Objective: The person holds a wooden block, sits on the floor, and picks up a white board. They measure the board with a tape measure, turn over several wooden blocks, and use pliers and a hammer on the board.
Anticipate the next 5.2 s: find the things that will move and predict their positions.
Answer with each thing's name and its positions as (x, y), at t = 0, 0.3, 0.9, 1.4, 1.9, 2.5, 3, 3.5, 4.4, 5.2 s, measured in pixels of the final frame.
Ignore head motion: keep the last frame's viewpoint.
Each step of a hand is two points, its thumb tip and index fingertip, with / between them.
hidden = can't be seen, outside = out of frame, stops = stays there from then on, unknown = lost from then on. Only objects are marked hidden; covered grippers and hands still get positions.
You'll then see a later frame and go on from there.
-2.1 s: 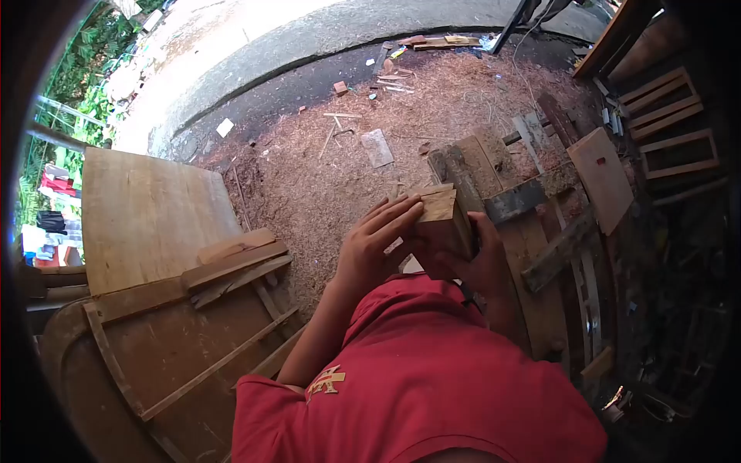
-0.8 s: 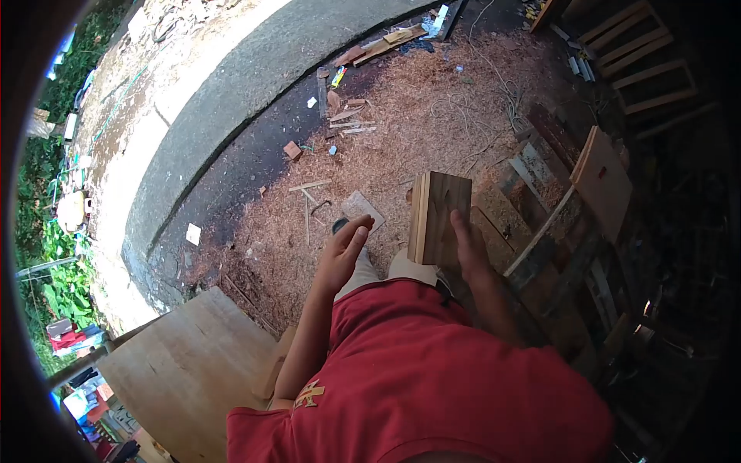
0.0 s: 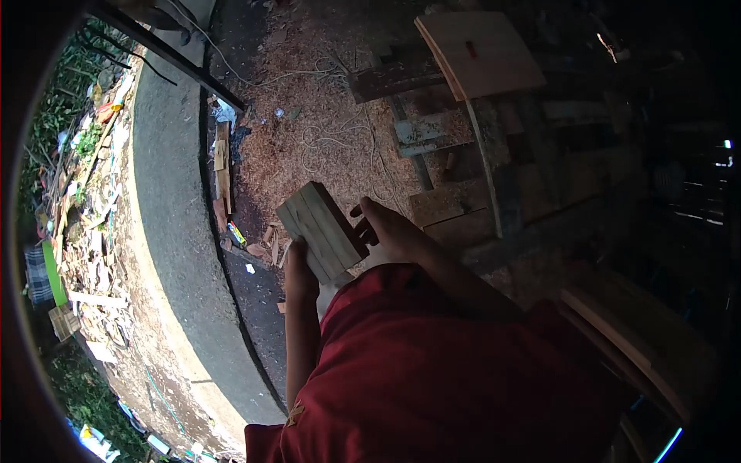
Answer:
stack of wooden blocks: (322, 231) (272, 160) outside outside outside outside outside outside outside outside
left hand: (296, 238)/(311, 224) (245, 160)/(266, 153) outside outside outside outside outside outside outside outside
right hand: (365, 202)/(357, 218) (359, 106)/(344, 134) outside outside outside outside outside outside (612, 9)/(610, 11) (580, 3)/(579, 4)

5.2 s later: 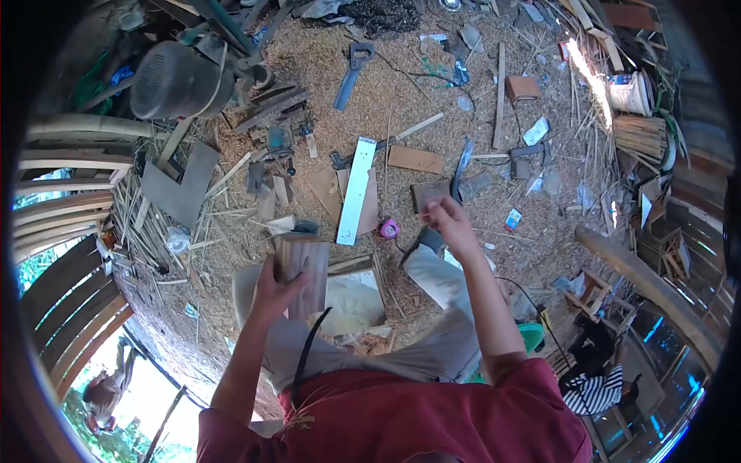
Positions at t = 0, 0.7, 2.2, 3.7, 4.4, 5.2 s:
stack of wooden blocks: (301, 275) (329, 215) (395, 233) hidden (384, 228) (384, 228)
long white-faced plywood board with holes: (355, 191) (355, 191) (355, 191) (385, 207) (428, 204) (435, 205)
left hand: (303, 277)/(285, 258) (325, 214)/(322, 204) (320, 224)/(336, 217) (372, 245)/(379, 240) (377, 271)/(385, 251) (379, 276)/(377, 256)
right hand: (432, 205)/(428, 207) (390, 217)/(399, 199) (394, 236)/(400, 236) (397, 217)/(392, 219) (412, 221)/(421, 204) (462, 218)/(427, 205)

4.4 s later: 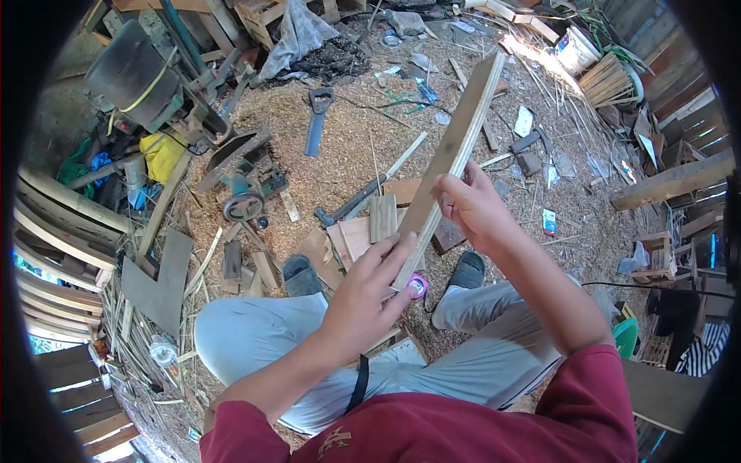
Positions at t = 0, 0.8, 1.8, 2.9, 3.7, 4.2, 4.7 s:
long white-faced plywood board with holes: (449, 168) (458, 168) (448, 189) (429, 190) (435, 194) (418, 204) (396, 247)
left hand: (411, 290)/(412, 240) (417, 302)/(401, 262) (393, 296)/(389, 273) (404, 321)/(378, 247) (400, 319)/(380, 248) (397, 287)/(368, 233) (389, 261)/(380, 248)
right hand: (437, 178)/(439, 162) (505, 139)/(448, 153) (499, 148)/(454, 170) (496, 154)/(467, 151) (488, 158)/(471, 158) (452, 187)/(438, 183) (426, 243)/(427, 235)

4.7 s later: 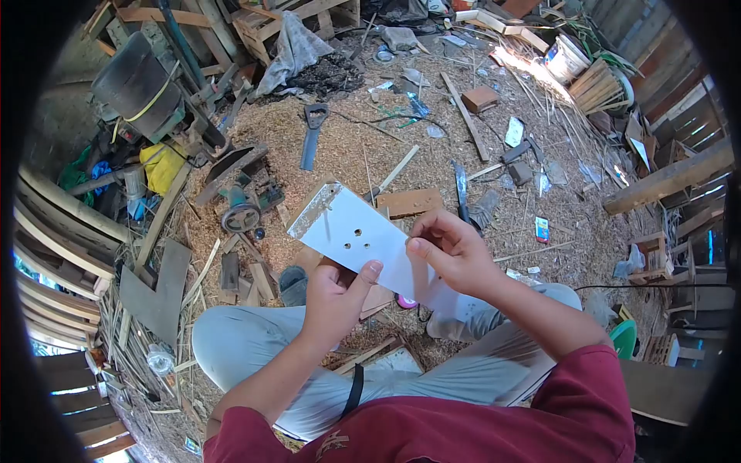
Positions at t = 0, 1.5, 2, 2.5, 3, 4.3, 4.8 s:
long white-faced plywood board with holes: (388, 255) (395, 195) (418, 209) (426, 206) (418, 210) (357, 223) (349, 235)
left hand: (377, 264)/(369, 253) (352, 184)/(345, 176) (362, 176)/(363, 173) (350, 162)/(368, 157) (329, 149)/(345, 145) (303, 187)/(327, 196) (300, 203)/(311, 202)
right hand: (412, 246)/(414, 240) (402, 172)/(408, 167) (444, 203)/(441, 173) (446, 218)/(446, 165) (435, 240)/(459, 172) (422, 300)/(408, 255) (414, 279)/(413, 288)

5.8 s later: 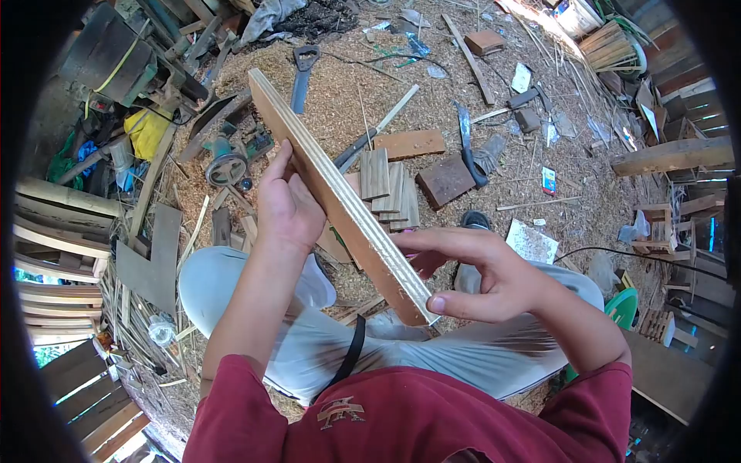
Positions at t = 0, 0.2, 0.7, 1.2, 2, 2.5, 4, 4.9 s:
long white-faced plywood board with holes: (342, 203) (341, 199) (341, 167) (336, 163) (331, 159) (298, 200) (220, 211) (234, 237)
left hand: (284, 141)/(307, 141) (286, 142)/(306, 141) (283, 145)/(287, 129) (287, 145)/(281, 129) (279, 143)/(287, 132) (250, 148)/(295, 139) (175, 189)/(209, 172) (187, 181)/(216, 179)
right hand: (432, 310)/(398, 237) (433, 299)/(401, 236) (454, 216)/(438, 206) (439, 214)/(439, 210) (440, 214)/(441, 216) (420, 235)/(419, 244) (428, 238)/(441, 229) (406, 215)/(411, 215)

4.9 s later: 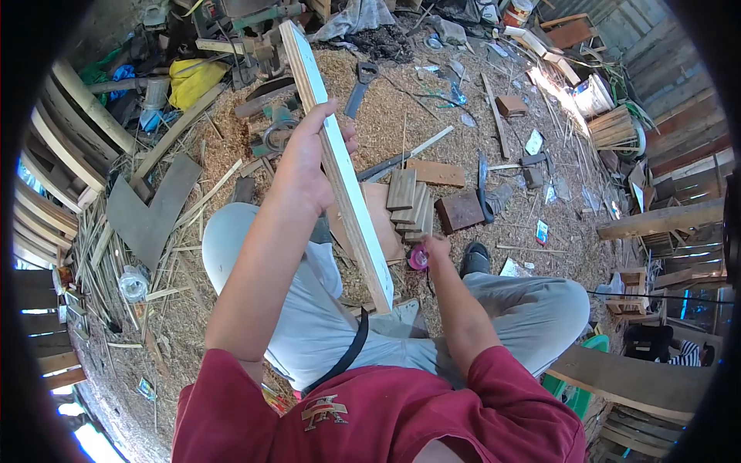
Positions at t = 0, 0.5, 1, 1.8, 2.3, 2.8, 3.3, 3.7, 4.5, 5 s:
long white-faced plywood board with holes: (338, 168) (384, 170) (413, 135) (461, 150) (458, 147) (439, 149) (375, 123) (381, 139) (387, 150) (392, 156)
pink and teal tape measure: (418, 258) (422, 251) (468, 204) (615, 98) (602, 121) (499, 167) (442, 294) (450, 310) (440, 311) (427, 320)
left hand: (332, 99)/(339, 116) (369, 111)/(389, 120) (393, 94)/(427, 102) (438, 147)/(455, 152) (431, 149)/(454, 150) (404, 120)/(456, 122) (319, 67)/(387, 72) (324, 65)/(381, 73) (342, 79)/(394, 87) (353, 83)/(403, 95)
right hand: (423, 231)/(426, 233) (410, 258)/(445, 238) (471, 200)/(471, 202) (557, 98)/(581, 88) (531, 145)/(563, 60) (465, 187)/(512, 112) (431, 312)/(453, 274) (437, 324)/(457, 291) (429, 320)/(438, 291) (437, 307)/(418, 299)

